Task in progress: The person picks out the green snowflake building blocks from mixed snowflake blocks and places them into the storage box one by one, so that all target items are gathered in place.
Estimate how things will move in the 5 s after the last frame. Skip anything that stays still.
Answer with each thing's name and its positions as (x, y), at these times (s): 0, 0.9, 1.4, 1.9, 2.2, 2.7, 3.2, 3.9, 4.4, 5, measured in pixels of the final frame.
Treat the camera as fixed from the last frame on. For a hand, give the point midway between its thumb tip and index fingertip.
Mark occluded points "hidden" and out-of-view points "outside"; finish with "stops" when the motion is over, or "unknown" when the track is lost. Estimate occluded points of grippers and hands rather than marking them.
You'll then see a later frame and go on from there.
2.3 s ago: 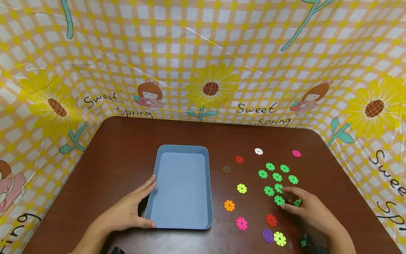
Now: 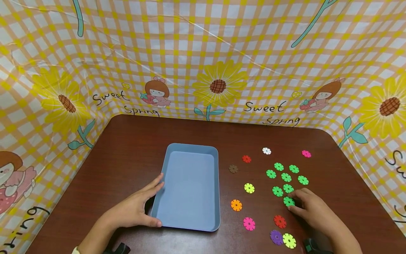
green snowflake block: (289, 202) (289, 202) (288, 202) (288, 202) (288, 202) (283, 199) (281, 190) (262, 173) (248, 165) (231, 157)
right hand: (296, 202) (296, 202) (294, 202) (295, 202) (294, 202) (291, 199) (289, 190) (272, 174) (258, 165) (241, 158)

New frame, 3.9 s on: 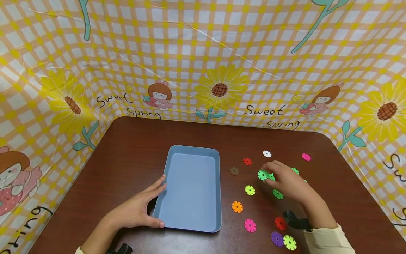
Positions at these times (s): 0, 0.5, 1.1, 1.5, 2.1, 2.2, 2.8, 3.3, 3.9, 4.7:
green snowflake block: (263, 175) (249, 167) (232, 159) (223, 157) (212, 153) (210, 152) (198, 151) (188, 152) (183, 156) (181, 159)
right hand: (272, 176) (259, 167) (242, 160) (232, 158) (222, 154) (220, 153) (208, 152) (200, 153) (194, 156) (192, 159)

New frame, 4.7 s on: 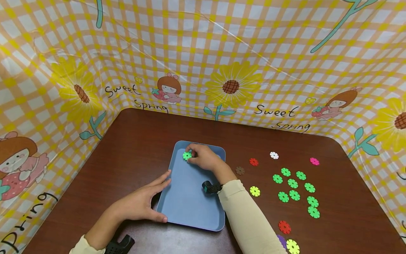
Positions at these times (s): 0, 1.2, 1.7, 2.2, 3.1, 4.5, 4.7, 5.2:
right hand: (198, 156) (197, 157) (197, 157) (197, 158) (198, 158) (205, 156) (213, 157) (234, 165)

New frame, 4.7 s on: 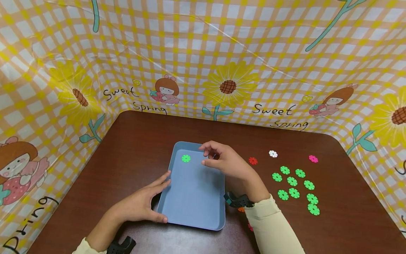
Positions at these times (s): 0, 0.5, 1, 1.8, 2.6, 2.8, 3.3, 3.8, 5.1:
right hand: (211, 157) (233, 164) (264, 176) (292, 186) (290, 192) stops

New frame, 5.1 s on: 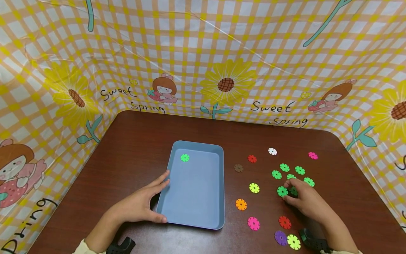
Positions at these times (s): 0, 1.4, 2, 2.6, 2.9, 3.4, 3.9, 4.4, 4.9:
green snowflake block: (282, 191) (281, 191) (281, 190) (277, 188) (276, 187) (273, 187) (268, 188) (259, 188) (251, 182)
right hand: (292, 192) (290, 193) (290, 192) (287, 189) (286, 189) (283, 189) (278, 190) (269, 190) (261, 183)

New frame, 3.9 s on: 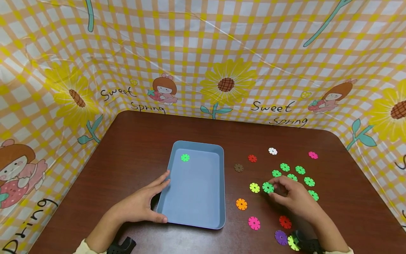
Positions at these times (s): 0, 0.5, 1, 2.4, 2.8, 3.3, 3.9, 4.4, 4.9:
green snowflake block: (268, 188) (259, 187) (251, 181) (219, 166) (208, 163) (196, 158) (187, 155) (183, 158) (183, 162)
right hand: (278, 189) (269, 189) (261, 183) (230, 168) (220, 164) (209, 159) (199, 157) (195, 159) (195, 163)

